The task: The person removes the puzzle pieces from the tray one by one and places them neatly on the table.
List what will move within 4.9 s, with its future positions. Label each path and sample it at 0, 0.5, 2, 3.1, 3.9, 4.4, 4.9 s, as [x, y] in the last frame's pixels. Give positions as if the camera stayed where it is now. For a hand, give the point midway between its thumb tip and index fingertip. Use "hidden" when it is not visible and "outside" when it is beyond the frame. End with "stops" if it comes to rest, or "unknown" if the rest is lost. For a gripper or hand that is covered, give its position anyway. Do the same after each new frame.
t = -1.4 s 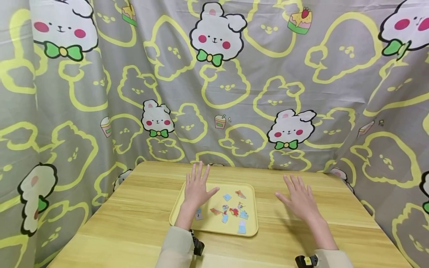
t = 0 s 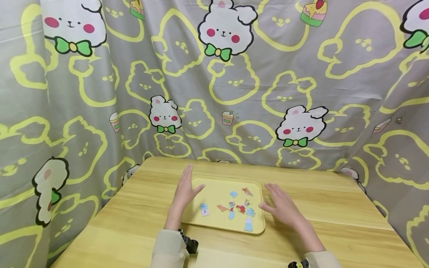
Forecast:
blue and yellow cartoon figure puzzle piece: [249, 208] [249, 208] [249, 208] [249, 208] [249, 208] [248, 203] [249, 199]
left hand: [197, 176] [193, 181] [188, 192] [186, 193] unknown
right hand: [264, 195] [257, 199] [249, 207] [249, 206] [249, 208] [248, 204] [249, 199]

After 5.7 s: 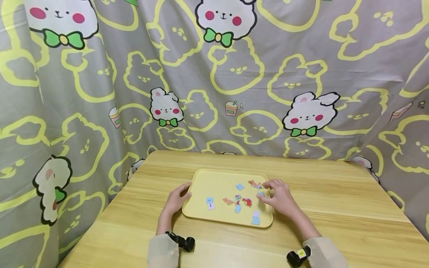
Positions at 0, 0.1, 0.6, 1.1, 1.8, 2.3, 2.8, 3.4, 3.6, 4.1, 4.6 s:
blue and yellow cartoon figure puzzle piece: [260, 191] [261, 191] [267, 190] [272, 191] [278, 192] [281, 192] [281, 194] stops
right hand: [261, 193] [262, 192] [267, 192] [272, 193] [279, 193] [281, 193] [282, 195] stops

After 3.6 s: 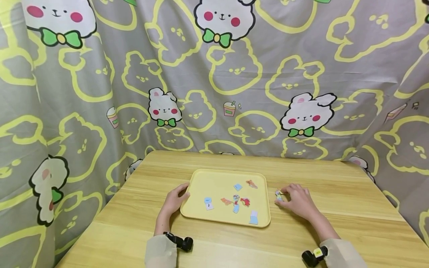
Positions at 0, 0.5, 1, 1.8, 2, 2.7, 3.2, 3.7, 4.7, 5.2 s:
right hand: [280, 198] [279, 198] [278, 198] [277, 196] [276, 194] [270, 190] [265, 188] [258, 186] [251, 185] [250, 184]

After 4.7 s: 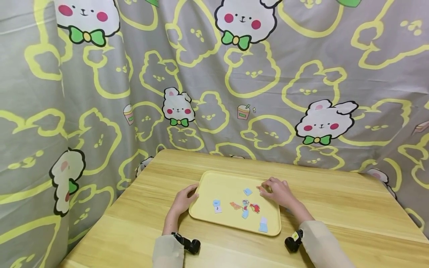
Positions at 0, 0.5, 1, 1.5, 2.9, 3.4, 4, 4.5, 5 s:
orange cone-shaped puzzle piece: [261, 189] [261, 189] [260, 189] [260, 188] [261, 186] [264, 186] [271, 189] [280, 192] [289, 196]
right hand: [262, 190] [261, 190] [261, 191] [262, 191] [262, 190] [265, 190] [272, 193] [281, 196] [288, 200]

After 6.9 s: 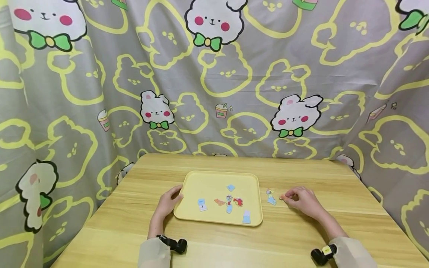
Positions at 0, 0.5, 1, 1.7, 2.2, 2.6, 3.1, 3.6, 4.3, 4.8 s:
right hand: [286, 200] [285, 200] [285, 198] [274, 199] [262, 203] [254, 210] [249, 216] stops

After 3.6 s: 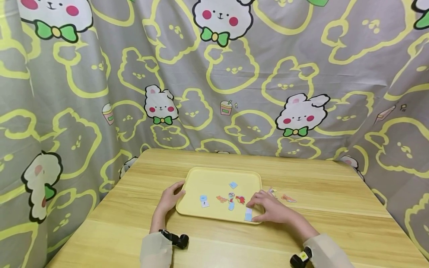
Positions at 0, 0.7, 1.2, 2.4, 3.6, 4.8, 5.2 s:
blue and lilac puzzle piece: [249, 214] [249, 214] [249, 213] [252, 205] [276, 200] [299, 201] [303, 202]
right hand: [249, 216] [249, 217] [249, 215] [253, 206] [278, 202] [302, 203] [306, 204]

